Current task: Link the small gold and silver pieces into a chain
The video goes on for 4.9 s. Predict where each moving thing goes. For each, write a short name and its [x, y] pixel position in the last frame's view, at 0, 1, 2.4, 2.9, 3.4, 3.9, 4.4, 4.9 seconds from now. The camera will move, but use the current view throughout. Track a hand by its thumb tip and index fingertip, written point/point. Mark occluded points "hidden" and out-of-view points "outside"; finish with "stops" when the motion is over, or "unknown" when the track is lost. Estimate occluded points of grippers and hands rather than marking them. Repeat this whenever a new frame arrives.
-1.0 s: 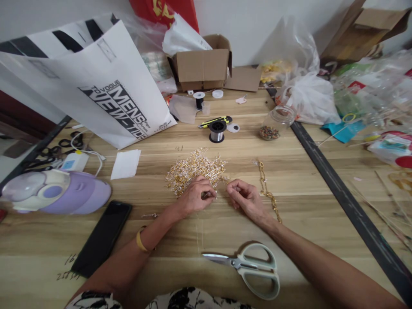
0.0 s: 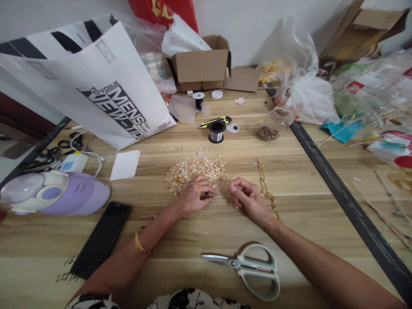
thin gold and silver beaded chain: [154, 216] [153, 216] [156, 217] [156, 218] [156, 216] [210, 199] [200, 206] [201, 207]
left hand: [214, 198]/[217, 197] [213, 194]/[217, 195] [222, 201]/[215, 207] [220, 200]/[218, 206] [219, 198]/[216, 205] [217, 186]/[216, 188] [227, 176]/[225, 180] [230, 174]/[227, 179]
right hand: [231, 187]/[232, 193] [231, 188]/[232, 194] [220, 202]/[220, 206] [219, 204]/[221, 207] [220, 203]/[220, 204] [223, 200]/[223, 204] [222, 207]/[223, 210] [224, 209]/[224, 211]

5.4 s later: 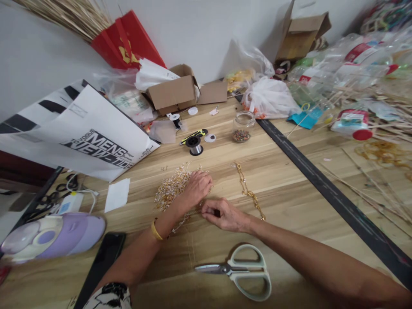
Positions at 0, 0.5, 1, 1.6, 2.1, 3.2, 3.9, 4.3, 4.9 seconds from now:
thin gold and silver beaded chain: [184, 219] [183, 221] [146, 241] [152, 237] stops
left hand: [211, 183]/[210, 187] [199, 184]/[198, 185] [200, 203]/[202, 200] [200, 205]/[201, 198] [201, 208]/[202, 201] stops

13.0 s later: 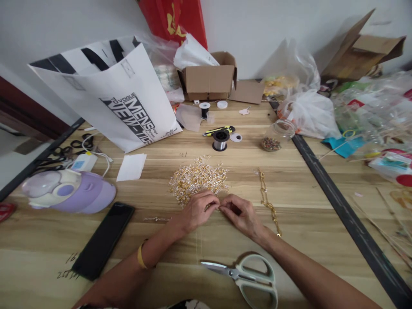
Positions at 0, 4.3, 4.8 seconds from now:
thin gold and silver beaded chain: [161, 220] [192, 218] [190, 218]

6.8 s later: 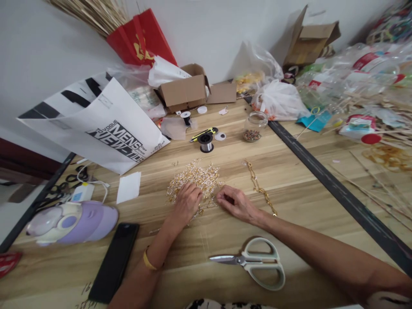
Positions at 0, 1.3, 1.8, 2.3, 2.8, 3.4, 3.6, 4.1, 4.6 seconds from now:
thin gold and silver beaded chain: [201, 210] [162, 230] stops
left hand: [202, 194]/[202, 198] [214, 200]/[214, 201] stops

